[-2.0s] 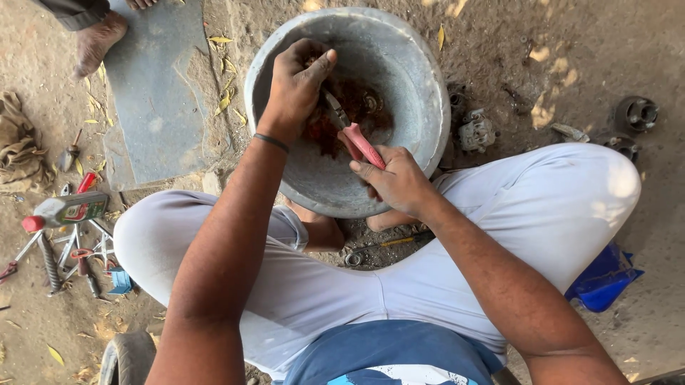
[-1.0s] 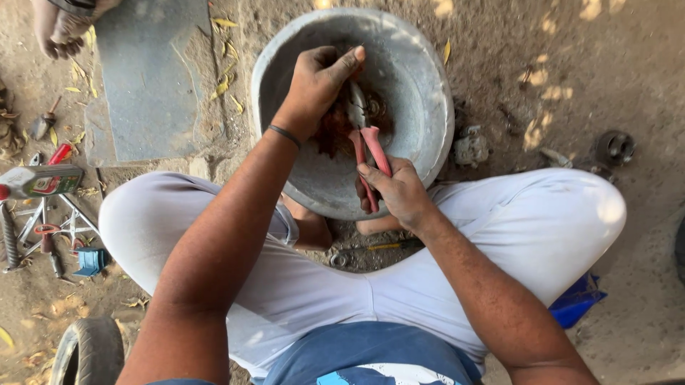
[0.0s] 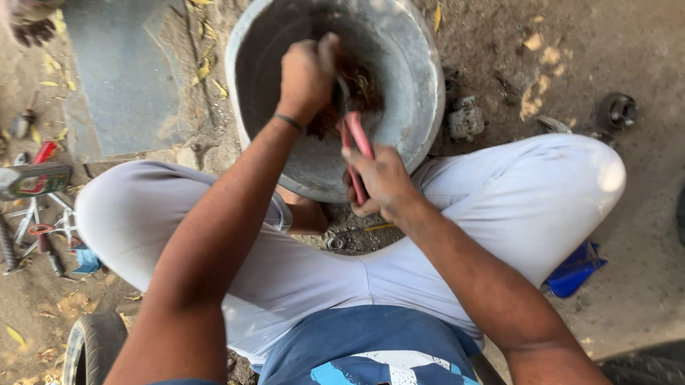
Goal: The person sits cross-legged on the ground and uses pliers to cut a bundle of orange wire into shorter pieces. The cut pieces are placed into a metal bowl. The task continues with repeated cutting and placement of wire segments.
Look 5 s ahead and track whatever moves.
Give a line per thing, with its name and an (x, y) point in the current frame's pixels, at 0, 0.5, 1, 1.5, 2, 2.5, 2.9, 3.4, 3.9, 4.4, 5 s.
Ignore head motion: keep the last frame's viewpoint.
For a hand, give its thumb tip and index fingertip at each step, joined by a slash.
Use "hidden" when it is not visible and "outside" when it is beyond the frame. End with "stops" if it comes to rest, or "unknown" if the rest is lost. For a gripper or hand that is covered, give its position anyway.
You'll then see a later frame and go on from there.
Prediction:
pliers with pink-red handles: (351, 128) (346, 133) (349, 122) (385, 94) (383, 95) (385, 86) (385, 89) (381, 101) (366, 112) (351, 105) (376, 93)
bundle of orange copper wire: (327, 62) (325, 61) (317, 49) (337, 43) (346, 41) (339, 30) (341, 37) (345, 41) (344, 31) (333, 20) (339, 29)
left hand: (331, 31)/(323, 61) (328, 29)/(320, 48) (303, 16)/(318, 15) (340, 47)/(346, 35) (358, 57)/(357, 25) (351, 44)/(343, 2) (353, 61)/(342, 10) (354, 65)/(347, 17) (363, 33)/(350, 26) outside/(339, 7) (340, 7)/(352, 20)
right hand: (345, 152)/(349, 169) (343, 158)/(346, 170) (348, 151)/(349, 160) (383, 134)/(394, 118) (380, 131)/(392, 125) (379, 124)/(391, 120) (383, 132)/(401, 105) (376, 133)/(389, 139) (366, 131)/(361, 131) (373, 133)/(347, 126) (373, 131)/(381, 107)

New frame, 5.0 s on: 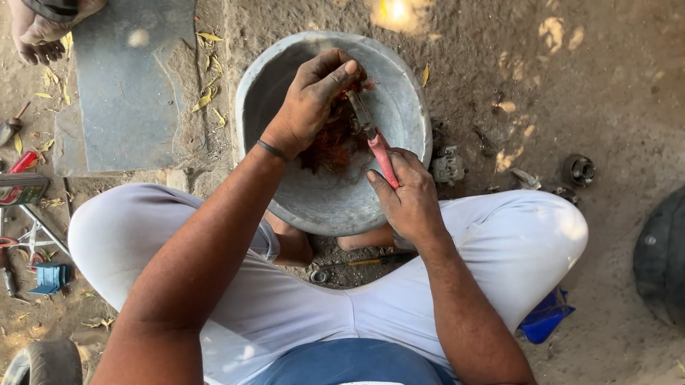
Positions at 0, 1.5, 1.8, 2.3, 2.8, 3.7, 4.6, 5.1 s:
pliers with pink-red handles: (376, 141) (368, 146) (363, 159) (350, 179) (356, 166) (370, 158) (352, 163) (370, 147)
bundle of orange copper wire: (348, 83) (353, 98) (356, 103) (337, 104) (312, 80) (339, 110) (332, 100) (348, 99)
left hand: (351, 66)/(360, 77) (360, 70)/(353, 83) (369, 88)/(355, 89) (322, 57)/(342, 96) (295, 36)/(325, 64) (352, 80)/(342, 109) (324, 53)/(346, 89) (352, 69)/(366, 92)
right hand: (370, 175)/(379, 154) (364, 185)/(375, 151) (359, 191)/(373, 184) (374, 195)/(371, 222) (356, 197)/(356, 188) (366, 188)/(380, 189) (356, 200)/(348, 200) (367, 183)/(371, 167)

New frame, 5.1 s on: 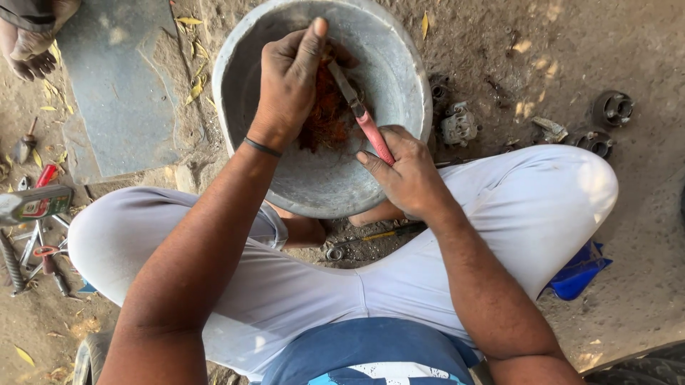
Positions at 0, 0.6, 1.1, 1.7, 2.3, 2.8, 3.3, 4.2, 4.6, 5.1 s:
pliers with pink-red handles: (362, 117) (356, 139) (352, 146) (359, 149) (364, 146) (361, 147) (354, 151) (346, 119) (348, 128) (338, 143)
bundle of orange copper wire: (324, 66) (320, 73) (324, 77) (324, 87) (327, 84) (323, 85) (318, 90) (315, 59) (303, 93) (312, 82)
left hand: (320, 30)/(345, 54) (321, 35)/(324, 78) (321, 45)/(338, 77) (333, 57)/(318, 91) (337, 53)/(331, 87) (327, 48)/(341, 76) (336, 64)/(337, 79) (320, 21)/(313, 62) (331, 41)/(318, 80) (320, 17)/(327, 68)
right hand: (362, 157)/(366, 138) (379, 163)/(357, 173) (358, 169)/(347, 182) (375, 164)/(363, 183) (382, 159)/(365, 180) (371, 177)/(363, 186) (364, 173)/(350, 178) (339, 146)/(352, 114) (343, 157)/(346, 147) (356, 164)/(332, 162)

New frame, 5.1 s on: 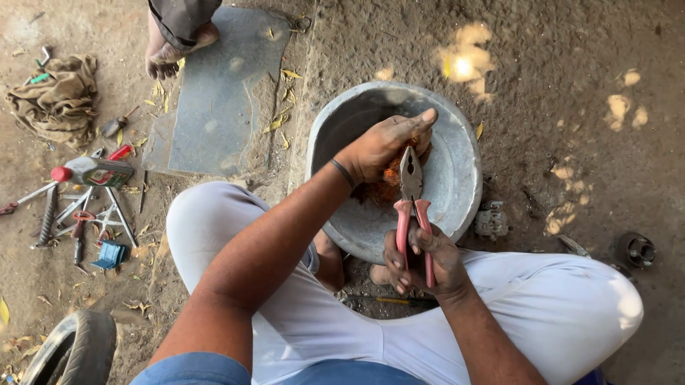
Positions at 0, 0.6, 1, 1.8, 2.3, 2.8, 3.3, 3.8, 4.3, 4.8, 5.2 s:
pliers with pink-red handles: (412, 209) (420, 206) (424, 206) (424, 198) (434, 194) (440, 193) (440, 188) (429, 190) (416, 203) (423, 202) (441, 189)
bundle of orange copper wire: (402, 156) (426, 138) (422, 136) (414, 159) (417, 135) (424, 143) (417, 154) (416, 139) (392, 134) (408, 131) (422, 130)
left hand: (428, 116)/(416, 150) (456, 152)/(432, 148) (452, 148)/(432, 142) (424, 138)/(427, 147) (409, 139)/(427, 121) (424, 159)/(439, 115) (413, 162)/(444, 118) (415, 141)/(418, 131) (391, 111)/(395, 109) (400, 118)/(409, 112) (417, 143)/(428, 114)
right hand: (422, 229)/(401, 221) (431, 234)/(414, 236) (440, 227)/(432, 247) (420, 211)/(409, 218) (422, 215)/(422, 207) (427, 215)/(434, 214) (430, 220)/(446, 200) (419, 209)/(419, 222) (408, 224)/(409, 237) (416, 221)/(414, 226) (431, 216)/(440, 207)

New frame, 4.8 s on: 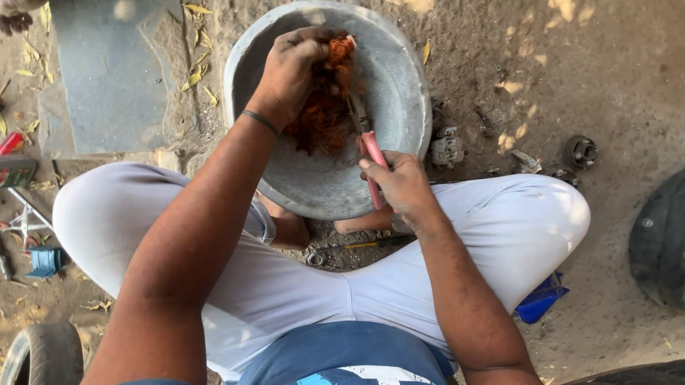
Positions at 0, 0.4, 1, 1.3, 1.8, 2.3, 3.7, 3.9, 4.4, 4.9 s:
pliers with pink-red handles: (367, 140) (384, 122) (367, 136) (354, 132) (358, 142) (353, 167) (348, 145) (347, 161) (361, 126) (361, 122)
bundle of orange copper wire: (337, 58) (351, 54) (351, 71) (332, 74) (325, 78) (333, 84) (336, 70) (336, 79) (328, 64) (332, 48)
left hand: (325, 43)/(335, 34) (348, 72)/(354, 32) (358, 76)/(346, 63) (349, 58)/(325, 63) (366, 48)/(353, 62) (337, 28)/(348, 81) (342, 15)/(345, 52) (326, 20)/(345, 64) (305, 11)/(327, 42) (352, 22)/(335, 48)
right hand: (363, 163)/(362, 168) (377, 156)/(386, 143) (359, 157)/(374, 158) (352, 162)/(368, 165) (357, 172)/(355, 176) (373, 193)/(349, 197) (348, 175)/(339, 175) (366, 182)/(349, 186) (351, 158)/(359, 132) (351, 150)/(365, 141)

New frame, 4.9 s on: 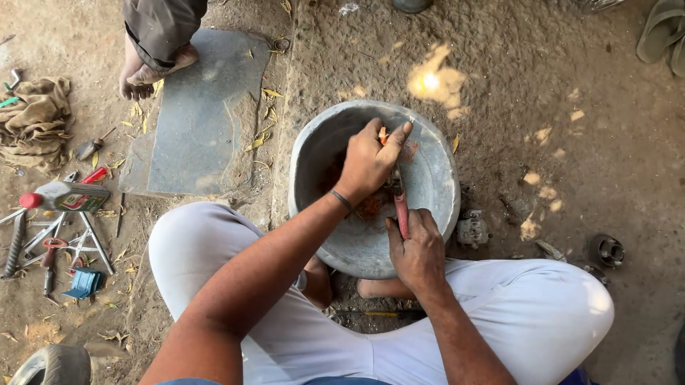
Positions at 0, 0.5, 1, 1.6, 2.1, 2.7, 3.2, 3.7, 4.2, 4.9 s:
pliers with pink-red handles: (399, 200) (394, 215) (408, 234) (401, 209) (381, 217) (367, 238) (366, 233) (367, 231) stops
bundle of orange copper wire: (384, 141) (379, 162) (399, 167) (397, 139) (356, 189) (345, 183) stops
left hand: (403, 126)/(386, 141) (405, 136)/(385, 161) (400, 129)/(401, 172) (411, 143)/(410, 139) (364, 174)/(362, 173) outside outside outside outside outside
right hand: (388, 222)/(401, 216) (389, 245)/(387, 247) (424, 272)/(411, 285) (391, 242)/(382, 242) (383, 235)/(390, 241) (370, 232)/(388, 227) (365, 233)/(376, 229) (363, 237)/(373, 230) stops

